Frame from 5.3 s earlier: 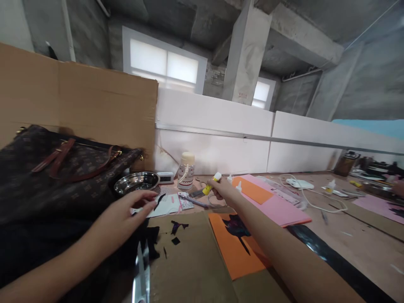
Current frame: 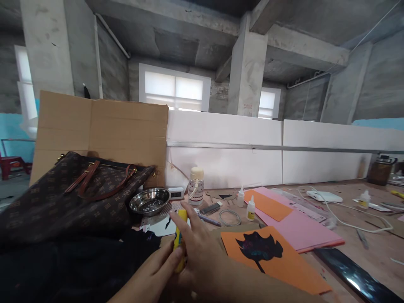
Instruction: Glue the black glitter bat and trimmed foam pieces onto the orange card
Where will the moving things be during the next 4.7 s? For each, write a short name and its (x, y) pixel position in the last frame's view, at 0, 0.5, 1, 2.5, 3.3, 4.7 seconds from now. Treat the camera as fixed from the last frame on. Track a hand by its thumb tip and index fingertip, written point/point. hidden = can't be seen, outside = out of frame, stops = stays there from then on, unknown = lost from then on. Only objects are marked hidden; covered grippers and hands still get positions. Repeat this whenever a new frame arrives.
yellow glue stick: (180, 239) (178, 254) (178, 242) (233, 212) (231, 208) (230, 206)
black fabric piece with long tail: hidden hidden hidden (162, 254) (162, 254) (176, 236)
jagged black fabric piece: hidden hidden hidden (149, 273) (149, 273) (165, 263)
right hand: (164, 280)/(167, 213) (155, 300)/(162, 241) (165, 250)/(168, 215) (224, 202)/(226, 196) (224, 200)/(226, 193) (182, 243)/(179, 246)

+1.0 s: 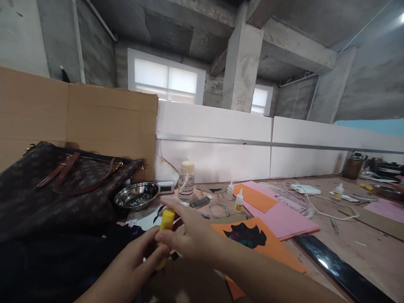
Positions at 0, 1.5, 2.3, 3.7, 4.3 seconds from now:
yellow glue stick: (164, 236) (222, 205) (220, 201) stops
black fabric piece with long tail: hidden (148, 248) (148, 248) (164, 230) (169, 247)
jagged black fabric piece: hidden (134, 267) (134, 267) (151, 257) (149, 258)
left hand: (177, 245)/(177, 244) (143, 229)/(143, 222) (140, 235)/(141, 223) (163, 234)/(163, 226) (159, 228)/(157, 225)
right hand: (150, 244)/(155, 209) (214, 195)/(216, 190) (214, 193)/(216, 187) (169, 237)/(166, 240) (162, 220)/(163, 218)

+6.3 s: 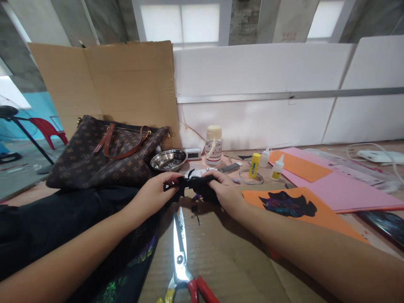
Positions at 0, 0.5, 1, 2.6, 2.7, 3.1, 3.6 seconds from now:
black fabric piece with long tail: (197, 185) (189, 183) (180, 181) (192, 187) (192, 188) (197, 185) (199, 185)
jagged black fabric piece: (175, 194) (184, 217) (193, 219) stops
right hand: (204, 181)/(195, 181) (193, 219)/(180, 212) (185, 198)/(183, 191) (205, 165)/(204, 173) (204, 167)/(203, 176) (201, 171)/(202, 180) (210, 161)/(208, 166)

